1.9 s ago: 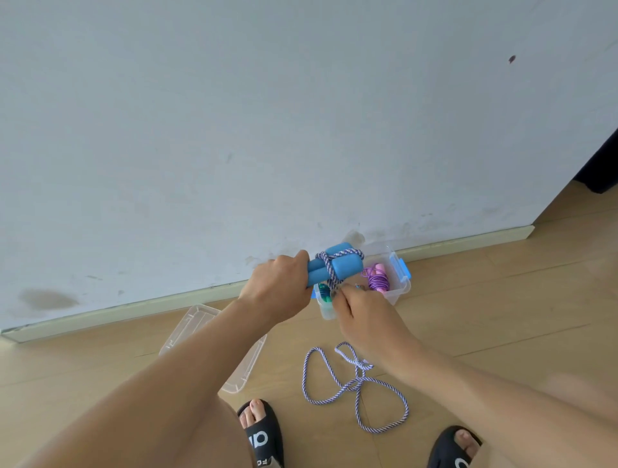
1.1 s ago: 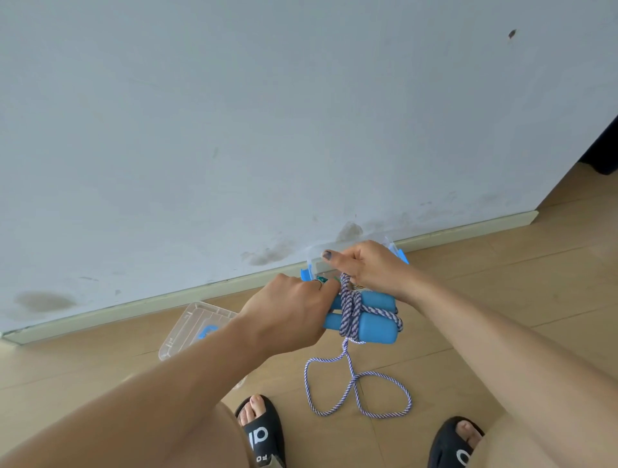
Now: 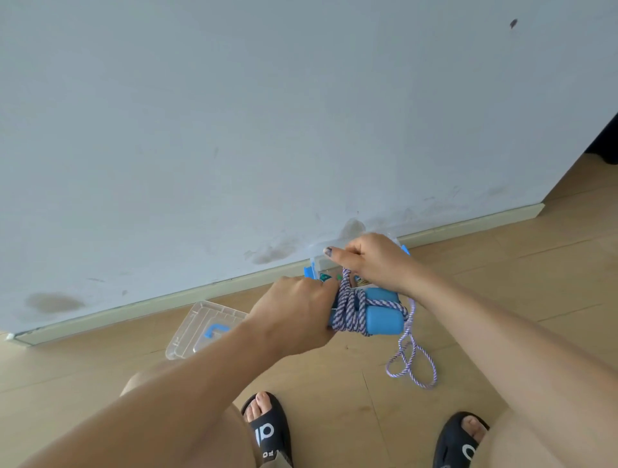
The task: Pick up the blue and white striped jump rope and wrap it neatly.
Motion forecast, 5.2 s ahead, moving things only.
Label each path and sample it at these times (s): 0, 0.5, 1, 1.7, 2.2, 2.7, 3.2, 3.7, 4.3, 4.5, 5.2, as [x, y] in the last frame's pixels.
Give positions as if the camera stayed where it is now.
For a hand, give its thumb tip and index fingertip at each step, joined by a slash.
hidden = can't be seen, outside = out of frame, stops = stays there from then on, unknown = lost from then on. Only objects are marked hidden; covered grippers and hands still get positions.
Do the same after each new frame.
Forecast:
striped jump rope with blue handles: [350, 310] [311, 261] [324, 294] [311, 258] [343, 311] [307, 252] [330, 314] [323, 282] [318, 294] [333, 314] [313, 261]
left hand: [338, 309]/[329, 300] [294, 260]/[285, 253] [272, 309]/[287, 294] [289, 265]/[285, 257] [312, 310]/[316, 298] [297, 266]/[291, 267] [300, 301]/[303, 305] [317, 292]/[304, 265] [302, 294]/[301, 268] [321, 308]/[324, 281] [317, 278]/[314, 260]
right hand: [322, 251]/[362, 267] [325, 291]/[344, 324] [320, 260]/[371, 270] [339, 287]/[351, 321] [321, 254]/[373, 266] [338, 281]/[340, 305] [298, 271]/[350, 281] [336, 281]/[350, 293] [309, 248]/[360, 262] [313, 258]/[355, 270] [337, 280]/[325, 289]

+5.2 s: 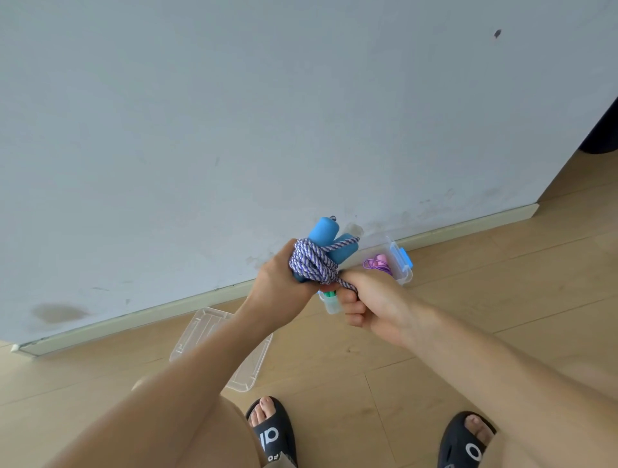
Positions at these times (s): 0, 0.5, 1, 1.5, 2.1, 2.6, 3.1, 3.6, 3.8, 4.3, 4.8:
striped jump rope with blue handles: [313, 262] [324, 273] [326, 281] [317, 274] [316, 276] [316, 284] [314, 281] [315, 278] [314, 282] [312, 275] [319, 270]
left hand: [317, 279]/[313, 261] [320, 283]/[317, 263] [347, 281]/[332, 272] [330, 259]/[322, 263] [327, 265]/[324, 272] [332, 279]/[327, 277] [344, 297]/[322, 262] [346, 286]/[314, 269] [339, 282]/[307, 273] [335, 280]/[305, 264] [329, 277]/[302, 258]
right hand: [336, 281]/[325, 289] [345, 226]/[326, 274] [337, 239]/[342, 287] [356, 252]/[349, 260] [343, 259]/[360, 262] [346, 268]/[350, 255] [343, 274]/[348, 271] [337, 270]/[341, 269] [339, 271]/[339, 277] [340, 274]/[341, 281] [342, 275]/[339, 280]

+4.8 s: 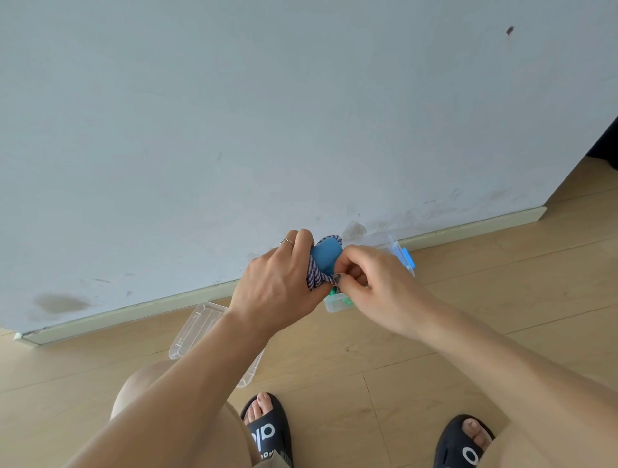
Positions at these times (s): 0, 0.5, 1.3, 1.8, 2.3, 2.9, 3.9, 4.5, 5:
striped jump rope with blue handles: [319, 269] [321, 271] [324, 280] [314, 282] [320, 291] [318, 280] [327, 272] [322, 269] [310, 282]
left hand: [329, 276]/[301, 256] [329, 278]/[303, 260] [331, 291]/[306, 269] [335, 290]/[305, 272] [331, 289]/[321, 283] [320, 281]/[319, 275] [327, 272]/[317, 276] [325, 269]/[312, 267] [314, 251]/[303, 266]
right hand: [341, 275]/[338, 279] [338, 281]/[340, 292] [335, 288]/[337, 295] [333, 297]/[337, 292] [340, 293]/[334, 285] [341, 286]/[334, 284] [334, 288]/[349, 266] [336, 293]/[338, 254] [325, 269]/[327, 244]

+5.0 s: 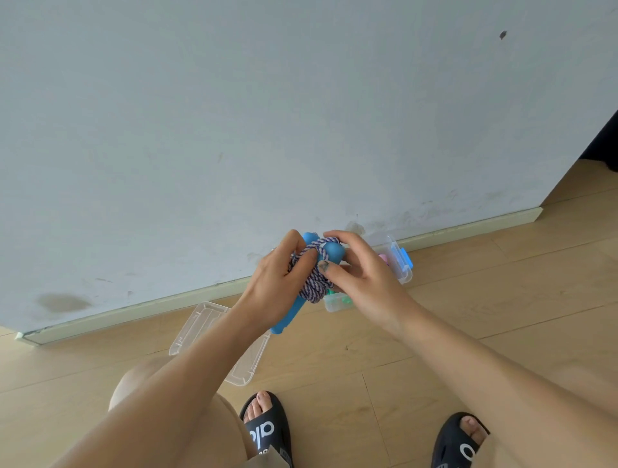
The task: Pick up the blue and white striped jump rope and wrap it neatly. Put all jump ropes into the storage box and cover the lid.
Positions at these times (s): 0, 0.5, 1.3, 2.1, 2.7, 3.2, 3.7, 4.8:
striped jump rope with blue handles: [309, 278] [320, 285] [332, 299] [342, 301] [358, 308] [345, 298] [353, 283] [355, 269]
left hand: [312, 248]/[302, 263] [304, 242]/[303, 262] [317, 264]/[321, 261] [334, 259]/[322, 263] [336, 246]/[336, 248] [342, 240]/[343, 243] [338, 229]/[341, 229] [324, 269]/[316, 261]
right hand: [324, 265]/[325, 241] [328, 251]/[321, 234] [327, 259]/[320, 246] [330, 240]/[337, 254] [346, 250]/[352, 258] [354, 244]/[352, 251] [347, 236]/[358, 233] [343, 258]/[354, 261]

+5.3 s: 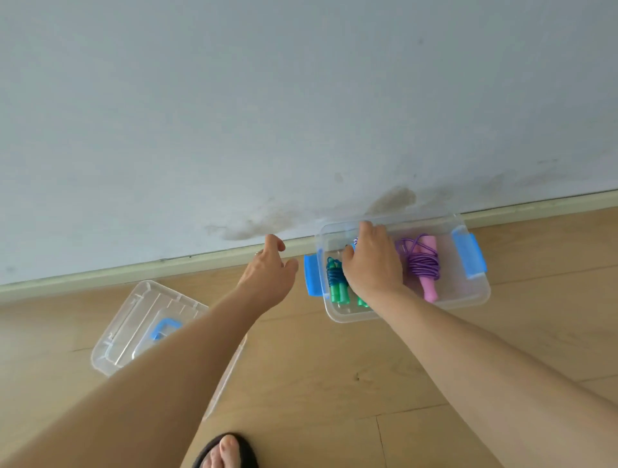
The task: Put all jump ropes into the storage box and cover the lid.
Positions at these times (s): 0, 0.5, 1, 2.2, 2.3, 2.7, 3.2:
striped jump rope with blue handles: [357, 249] [368, 267] stops
clear plastic lid with blue handle: [166, 344] [167, 351] [176, 333] [400, 265] [394, 265] [389, 264] [387, 264]
left hand: [292, 257]/[285, 249] [222, 375]/[208, 368] [217, 325]/[202, 335] [326, 263]/[323, 284] [328, 264]/[318, 276] [323, 263]/[315, 266] [325, 265]/[306, 277]
right hand: [353, 242]/[362, 234] [223, 326]/[249, 326] [253, 281]/[257, 296] [501, 265]/[494, 250] [487, 261]/[482, 244] [478, 259]/[479, 247] [472, 256]/[474, 246]

